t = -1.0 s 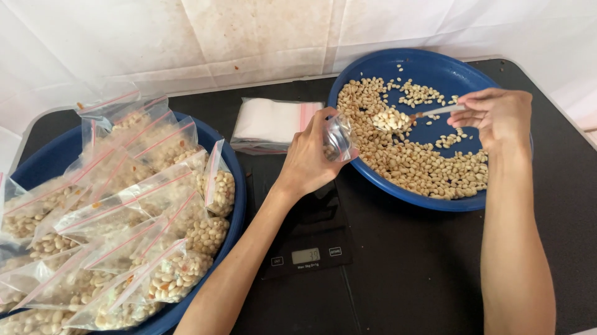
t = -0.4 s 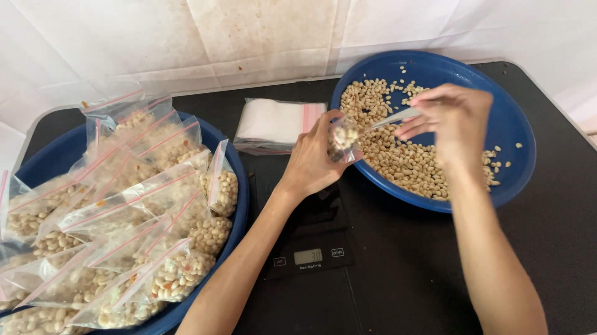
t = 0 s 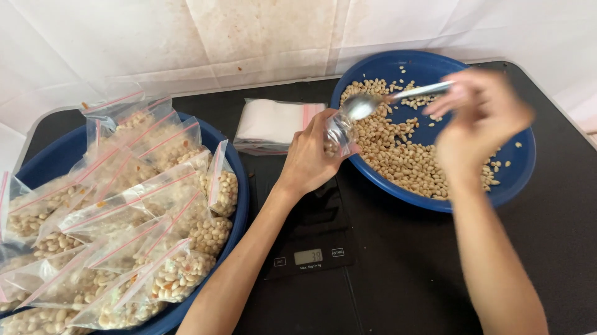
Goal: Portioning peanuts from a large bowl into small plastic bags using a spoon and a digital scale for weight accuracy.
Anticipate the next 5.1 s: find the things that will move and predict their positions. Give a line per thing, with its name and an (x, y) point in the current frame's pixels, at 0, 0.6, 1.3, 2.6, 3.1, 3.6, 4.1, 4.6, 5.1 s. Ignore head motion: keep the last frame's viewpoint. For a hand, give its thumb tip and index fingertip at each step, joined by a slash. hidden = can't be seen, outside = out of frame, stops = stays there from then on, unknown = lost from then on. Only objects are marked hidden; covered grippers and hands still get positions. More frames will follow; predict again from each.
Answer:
metal spoon: (396, 96) (478, 104) (410, 123) (368, 124) (434, 114) (413, 139) (417, 144) stops
small clear zip bag of peanuts: (337, 143) (335, 141) (338, 144) (338, 144) (317, 141) (313, 136) (311, 141) (320, 151) (312, 148)
left hand: (360, 149)/(337, 115) (358, 142)/(334, 118) (354, 156)/(338, 119) (353, 155)/(343, 121) (337, 134)/(324, 122) (324, 119)/(320, 102) (316, 112)/(319, 75) (318, 130)/(315, 140) (308, 124)/(300, 141)
right hand: (466, 78)/(448, 80) (495, 117)/(495, 114) (440, 123)/(435, 117) (395, 104)/(382, 109) (480, 81)/(461, 87) (455, 121)/(432, 124) (306, 179)/(318, 112) (304, 182)/(309, 131) (303, 179)/(302, 141)

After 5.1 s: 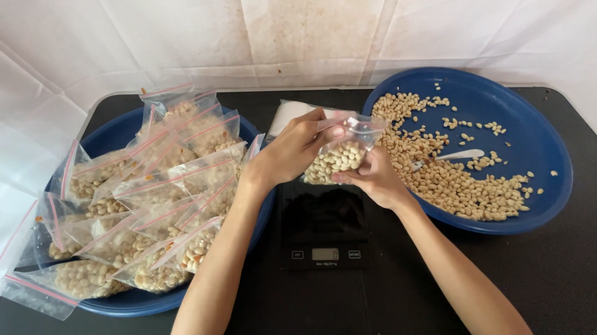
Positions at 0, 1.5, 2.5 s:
small clear zip bag of peanuts: (342, 152) (328, 173) (329, 174)
left hand: (343, 128)/(332, 144) (306, 168)/(318, 143) (314, 153)/(317, 148)
right hand: (329, 181)/(332, 145) (331, 202)/(320, 160) (391, 144)/(386, 129)

